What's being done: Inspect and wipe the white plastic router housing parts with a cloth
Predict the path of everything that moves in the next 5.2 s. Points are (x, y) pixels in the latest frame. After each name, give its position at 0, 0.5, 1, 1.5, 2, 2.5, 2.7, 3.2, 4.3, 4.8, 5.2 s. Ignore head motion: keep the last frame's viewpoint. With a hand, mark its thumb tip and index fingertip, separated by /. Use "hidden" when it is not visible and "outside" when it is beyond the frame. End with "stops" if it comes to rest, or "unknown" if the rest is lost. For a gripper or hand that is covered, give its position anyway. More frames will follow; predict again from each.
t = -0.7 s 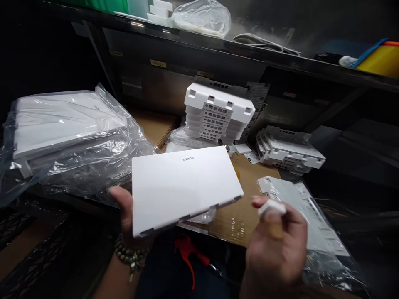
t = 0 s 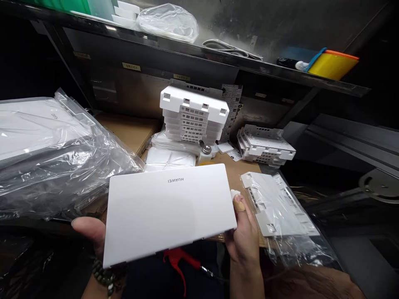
white plastic router housing: (170, 213) (170, 218) (168, 214) (179, 216) (166, 212) (152, 193) (153, 189) (159, 191) (178, 196) (175, 191) (168, 192)
small white wiping cloth: (236, 195) (239, 198) (251, 200) (245, 198) (229, 180) (209, 147) (209, 146) (164, 203) (214, 202) (170, 233) (154, 242)
right hand: (235, 194)/(229, 192) (238, 198)/(231, 197) (251, 202)/(251, 199) (245, 196)/(240, 201) (230, 178)/(226, 178) (207, 146)/(208, 147) (210, 146)/(208, 146) (168, 209)/(162, 209) (211, 206)/(209, 203) (175, 241)/(169, 230) (160, 250)/(151, 244)

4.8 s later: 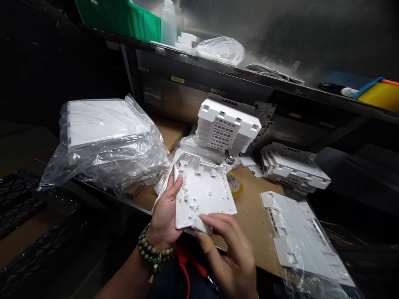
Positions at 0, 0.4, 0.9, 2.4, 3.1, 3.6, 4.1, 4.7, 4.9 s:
white plastic router housing: (203, 191) (198, 190) (194, 190) (186, 214) (206, 228) (177, 230) (79, 266) (96, 245) (90, 250)
small white wiping cloth: (201, 226) (186, 230) (180, 231) (253, 191) (220, 182) (226, 181) hidden hidden hidden
red air blow gun: (187, 257) (187, 257) (187, 257) (187, 257) hidden hidden (182, 259) (167, 298) (173, 291)
left hand: (184, 174)/(182, 165) (179, 175)/(173, 163) (172, 176)/(173, 166) (161, 207)/(155, 187) (210, 208)/(196, 184) (145, 215)/(149, 199) (60, 281)/(68, 269) (101, 243)/(104, 243) (101, 250)/(101, 246)
right hand: (204, 234)/(202, 223) (189, 238)/(185, 230) (188, 235)/(184, 227) (255, 195)/(252, 190) (229, 186)/(224, 180) (229, 180)/(233, 180) (180, 273)/(187, 269) outside outside/(176, 295)

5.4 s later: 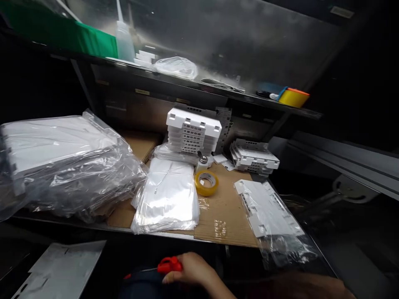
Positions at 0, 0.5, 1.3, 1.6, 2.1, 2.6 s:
white plastic router housing: (103, 288) (167, 268) (239, 229) (214, 233) (169, 240) (244, 201)
red air blow gun: (170, 266) (176, 263) (188, 257) stops
clear plastic bag: (167, 195) (167, 195) (168, 196) (168, 191) (173, 184) (172, 199)
right hand: (163, 287)/(174, 276) (215, 255)/(195, 251) (275, 241)/(259, 230) unknown

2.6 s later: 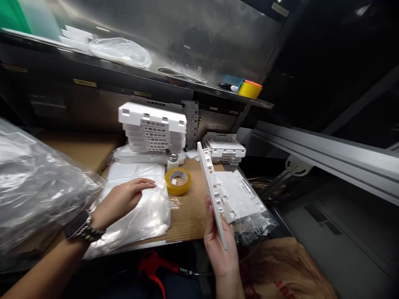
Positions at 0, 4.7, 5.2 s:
white plastic router housing: (213, 194) (236, 192) (236, 192)
white plastic router housing: hidden (185, 189) (96, 240)
right hand: (211, 213)/(209, 200) (251, 209)/(239, 191) (178, 222)/(176, 208)

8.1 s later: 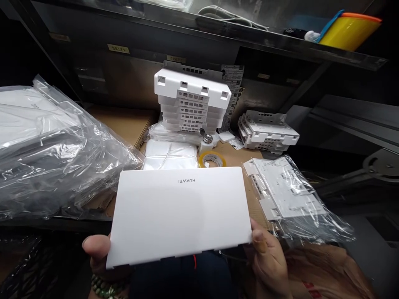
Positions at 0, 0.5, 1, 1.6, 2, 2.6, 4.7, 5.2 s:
white plastic router housing: (181, 214) (175, 211) (183, 212) (189, 213) (177, 206) (160, 195) hidden hidden
small white wiping cloth: hidden hidden hidden hidden hidden (210, 159) (213, 206) (228, 178)
left hand: (85, 237)/(137, 214) (150, 214)/(146, 213) (160, 222)/(153, 221) (137, 222)/(147, 214) unknown
right hand: (251, 230)/(236, 213) (234, 215)/(225, 202) (230, 214)/(225, 202) (230, 217)/(225, 207) (225, 189)/(216, 178) (213, 160)/(213, 159) (222, 211)/(215, 204) (232, 185)/(229, 174)

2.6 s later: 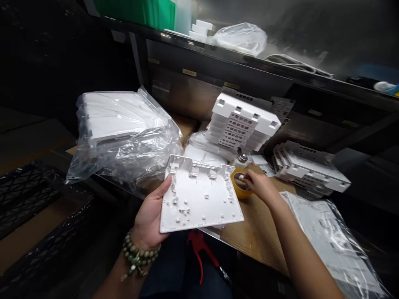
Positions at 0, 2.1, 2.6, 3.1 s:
white plastic router housing: (201, 195) hidden hidden (192, 221)
small white wiping cloth: (241, 177) (246, 223) (268, 202) (254, 193)
right hand: (244, 180)/(244, 178) (253, 231)/(249, 222) (270, 210)/(270, 198) (262, 199)/(258, 191)

